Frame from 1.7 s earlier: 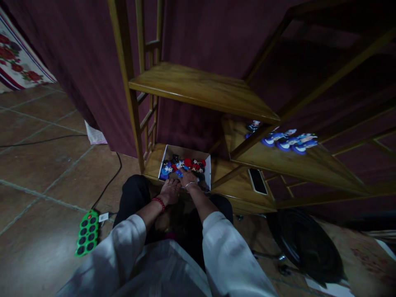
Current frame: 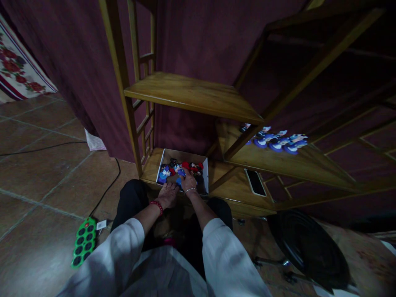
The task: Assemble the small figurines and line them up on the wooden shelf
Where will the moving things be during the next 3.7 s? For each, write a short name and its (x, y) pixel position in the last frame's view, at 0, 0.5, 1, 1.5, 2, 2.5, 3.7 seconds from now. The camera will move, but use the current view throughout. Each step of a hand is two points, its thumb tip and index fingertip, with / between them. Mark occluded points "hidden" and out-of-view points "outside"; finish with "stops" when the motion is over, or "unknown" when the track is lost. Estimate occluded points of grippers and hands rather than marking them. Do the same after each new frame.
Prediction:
left hand: (177, 201)/(179, 190) (176, 201)/(180, 190) (175, 202)/(179, 190) (175, 201)/(179, 190) (176, 200)/(179, 191) (174, 202)/(178, 191) (165, 183)/(166, 181)
right hand: (182, 177)/(182, 168) (188, 171)/(190, 172) (187, 173)/(188, 174) (187, 175)/(189, 174) (184, 175)/(183, 175) (185, 177)/(184, 174) (183, 180)/(185, 172)

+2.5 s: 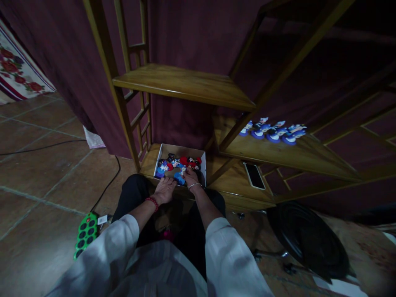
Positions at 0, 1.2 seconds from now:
left hand: (172, 195)/(176, 185) (162, 177)/(163, 175)

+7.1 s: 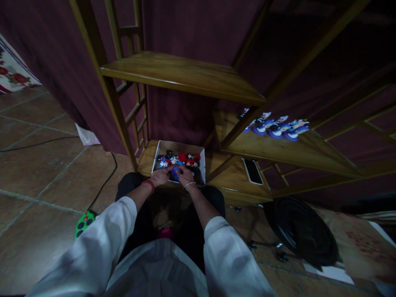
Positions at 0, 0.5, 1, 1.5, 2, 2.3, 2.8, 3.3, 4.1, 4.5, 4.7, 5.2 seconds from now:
figurine with purple base: (175, 172) (177, 170) (177, 169) (176, 169) (176, 170) (175, 169) (170, 166) (171, 165) (169, 164) (171, 168) stops
left hand: (170, 174)/(174, 167) (171, 175)/(172, 169) (171, 174)/(171, 171) (169, 171)/(172, 169) (172, 171)/(173, 169) (172, 170)/(171, 169) (169, 165)/(168, 165) stops

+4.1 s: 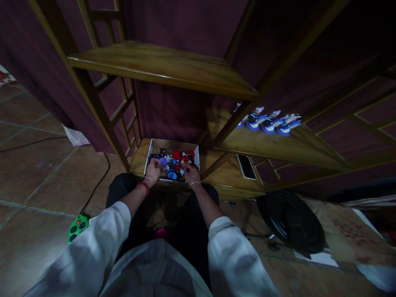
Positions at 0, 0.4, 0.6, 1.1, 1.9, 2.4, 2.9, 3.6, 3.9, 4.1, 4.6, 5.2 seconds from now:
right hand: (186, 169)/(181, 165) (179, 168)/(175, 165) (177, 168)/(173, 165) (179, 168)/(173, 159) (182, 167)/(179, 158) (186, 167)/(181, 162) (183, 169)/(178, 166) (168, 170)/(167, 166) (167, 171)/(165, 167) (173, 169)/(170, 166) (188, 174)/(183, 169) (186, 174)/(182, 168)

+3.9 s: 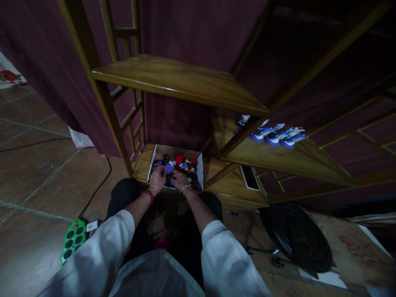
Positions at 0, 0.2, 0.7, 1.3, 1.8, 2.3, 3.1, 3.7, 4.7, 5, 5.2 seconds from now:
figurine with purple base: (168, 169) (168, 170) (170, 174) (170, 173) (170, 174) (170, 175) (172, 174) (184, 177) stops
left hand: (165, 172)/(166, 168) (166, 173)/(166, 169) (167, 176)/(168, 172) (168, 176)/(169, 172) (168, 176)/(169, 172) (168, 176)/(170, 172) (169, 176)/(171, 172) (162, 172)/(165, 170) (155, 169)/(160, 167) (163, 173)/(165, 172) (165, 178)/(167, 176)
right hand: (170, 178)/(168, 174) (176, 176)/(173, 173) (190, 182)/(186, 176) (189, 182)/(185, 176) (189, 181)/(186, 176) (190, 178)/(186, 172) (175, 175)/(174, 173) (187, 177)/(185, 174) stops

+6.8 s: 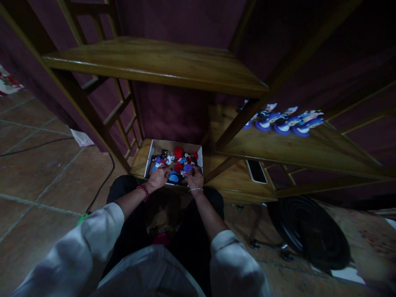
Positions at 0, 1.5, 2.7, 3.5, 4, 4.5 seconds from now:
figurine with purple base: hidden (193, 168) (175, 169) stops
left hand: (168, 173)/(172, 173) (179, 177)/(177, 174) (172, 169)/(172, 168) stops

